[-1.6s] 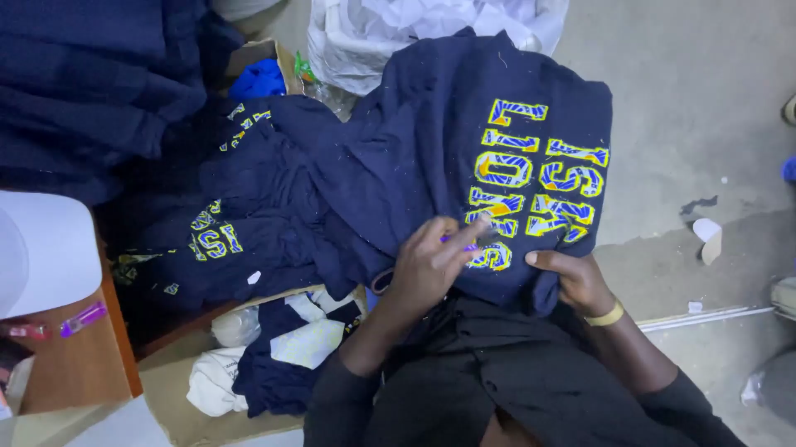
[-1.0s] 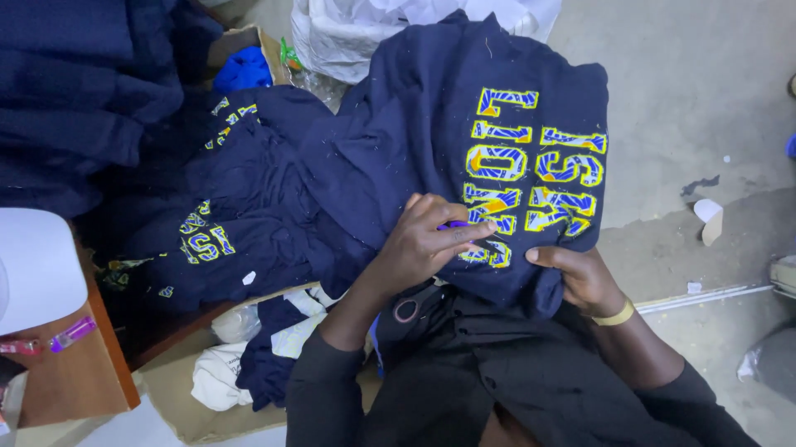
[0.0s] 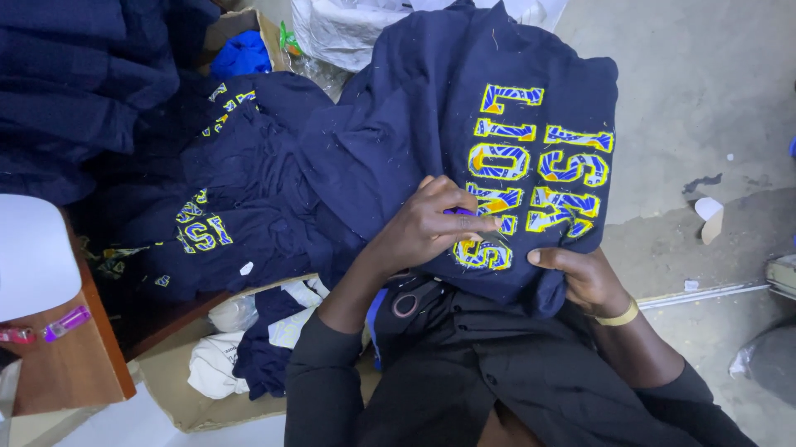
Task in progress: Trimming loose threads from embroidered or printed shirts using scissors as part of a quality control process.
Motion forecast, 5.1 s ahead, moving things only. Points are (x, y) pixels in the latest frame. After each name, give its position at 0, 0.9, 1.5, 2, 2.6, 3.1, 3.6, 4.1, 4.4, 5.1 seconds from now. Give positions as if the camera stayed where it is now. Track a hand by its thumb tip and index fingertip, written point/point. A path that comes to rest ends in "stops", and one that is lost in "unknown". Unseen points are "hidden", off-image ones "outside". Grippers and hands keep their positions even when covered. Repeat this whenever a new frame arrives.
purple thread snips: (468, 221) (497, 245) (450, 209) (460, 202) (468, 214) (487, 197) stops
left hand: (482, 237)/(497, 224) (504, 260)/(517, 236) (464, 219)/(469, 193) (471, 213)/(478, 200) (477, 230)/(488, 203) (490, 203)/(505, 183) stops
right hand: (530, 253)/(531, 224) (537, 242)/(530, 213) (565, 232)/(536, 191) (555, 250)/(533, 204) (539, 289)/(527, 247) (538, 279)/(533, 231) (559, 253)/(553, 215) (561, 259)/(551, 220) (541, 262)/(525, 208) (553, 283)/(533, 223)

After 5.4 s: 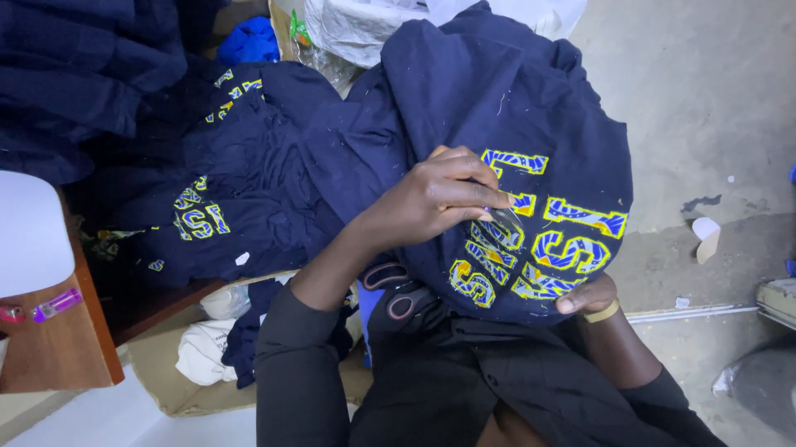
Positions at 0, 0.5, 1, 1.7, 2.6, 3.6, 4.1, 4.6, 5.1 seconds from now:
navy ISK LIONS sweatshirt: (498, 158) (496, 157) (495, 160) (495, 157) (494, 159) (487, 170) stops
purple thread snips: (495, 215) (491, 214) (489, 213) (491, 214) (491, 214) (477, 266) (479, 265) (480, 272) (483, 272)
left hand: (495, 219)/(507, 207) (493, 219)/(500, 210) (492, 220)/(505, 206) (491, 220)/(502, 208) (492, 219)/(500, 209) (487, 271)/(485, 252) (482, 268)/(484, 250) (489, 274)/(485, 254) (492, 273)/(485, 253)
right hand: (551, 305)/(531, 244) (549, 302)/(531, 242) (549, 304)/(531, 249) (548, 302)/(532, 253) (542, 305)/(532, 252) (545, 296)/(535, 247) (547, 298)/(540, 252) (531, 295)/(533, 246) (534, 303)/(533, 245)

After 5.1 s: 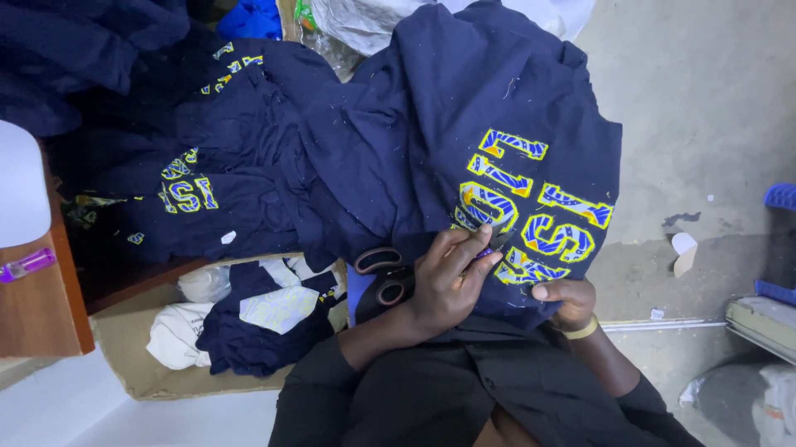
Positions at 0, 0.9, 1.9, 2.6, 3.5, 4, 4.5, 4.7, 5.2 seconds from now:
navy ISK LIONS sweatshirt: (491, 153) (504, 146) (486, 141) hidden hidden (498, 147) (500, 147) stops
purple thread snips: (486, 250) (468, 225) (454, 190) (458, 197) (461, 196) (463, 199) (466, 201) (462, 200) (478, 222)
left hand: (495, 252)/(490, 230) (474, 227)/(475, 204) (467, 195)/(468, 163) (470, 210)/(477, 186) (475, 209)/(479, 185) (477, 210)/(485, 190) (478, 209)/(487, 193) (469, 205)/(469, 177) (484, 222)/(484, 204)
right hand: (531, 289)/(534, 232) (530, 271)/(524, 217) (566, 230)/(558, 210) unknown

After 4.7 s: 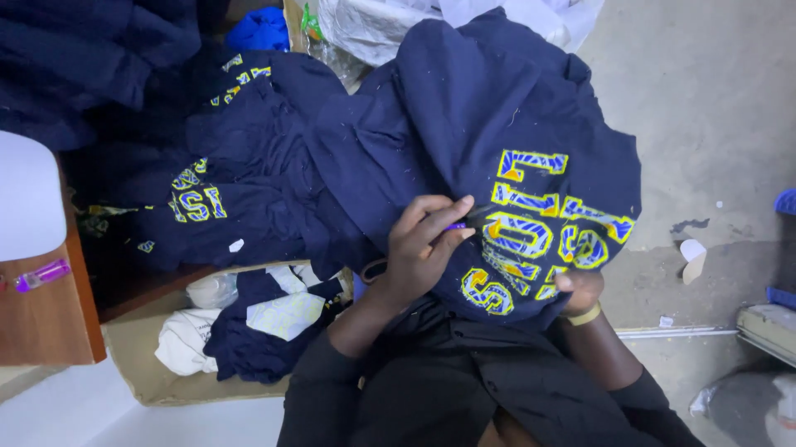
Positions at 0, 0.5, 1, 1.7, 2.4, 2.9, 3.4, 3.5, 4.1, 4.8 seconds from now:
purple thread snips: (465, 222) (481, 244) (474, 242) (476, 244) (458, 232) (458, 231) (465, 255) (464, 257) (461, 258) (472, 254)
left hand: (473, 227)/(472, 200) (488, 244)/(487, 226) (485, 240)/(474, 219) (484, 242)/(480, 223) (463, 238)/(474, 226) (473, 245)/(482, 229) (473, 259)/(473, 236) stops
right hand: (574, 249)/(552, 222) (574, 252)/(553, 225) (575, 253)/(551, 226) (559, 240)/(531, 206) (561, 256)/(533, 221) (567, 254)/(537, 224) (566, 272)/(536, 228) stops

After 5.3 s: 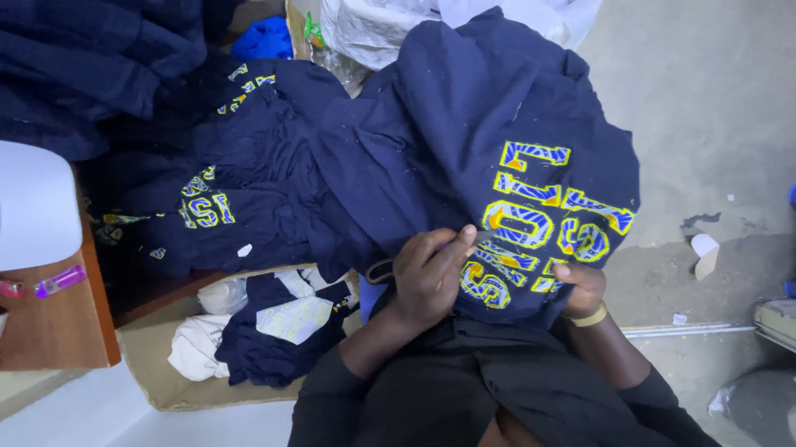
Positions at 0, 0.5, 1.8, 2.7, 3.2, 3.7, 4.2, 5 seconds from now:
navy ISK LIONS sweatshirt: (502, 160) (490, 157) (493, 152) (492, 153) (493, 153) (483, 150) stops
purple thread snips: (468, 246) (485, 260) (492, 256) (496, 254) (492, 251) (482, 236) (519, 345) (496, 257)
left hand: (470, 244)/(473, 229) (494, 257)/(492, 237) (502, 252)/(503, 235) (503, 254)/(500, 236) (506, 258)/(500, 238) (487, 239)/(482, 218) (534, 340)/(575, 343) (516, 255)/(525, 218)
right hand: (549, 263)/(536, 223) (524, 264)/(524, 238) (517, 264)/(515, 242) (524, 260)/(512, 250) (517, 261)/(511, 243) (562, 248)/(539, 223) (581, 236)/(540, 214) (557, 221)/(540, 205)

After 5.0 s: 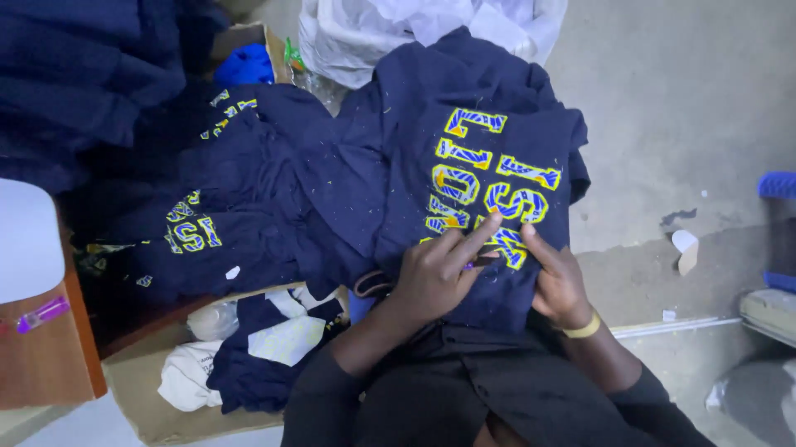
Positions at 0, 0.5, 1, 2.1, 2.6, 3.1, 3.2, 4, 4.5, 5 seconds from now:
purple thread snips: (476, 261) (479, 235) (472, 237) (473, 277) (476, 274) (475, 272) (479, 267) (478, 267) (504, 271) (505, 267)
left hand: (496, 258)/(501, 221) (479, 243)/(494, 208) (475, 237)/(496, 221) (487, 283)/(475, 253) (487, 278)/(480, 255) (485, 277)/(479, 254) (486, 274)/(482, 251) (485, 272)/(487, 244) (510, 280)/(526, 263) (508, 272)/(519, 266)
right hand: (534, 224)/(517, 210) (543, 227)/(523, 213) (549, 232)/(525, 219) (571, 232)/(546, 220) (570, 230)/(537, 219) (573, 240)/(545, 227) (571, 240)/(544, 226) (560, 240)/(537, 228) (569, 242)/(541, 222) (555, 242)/(532, 220)

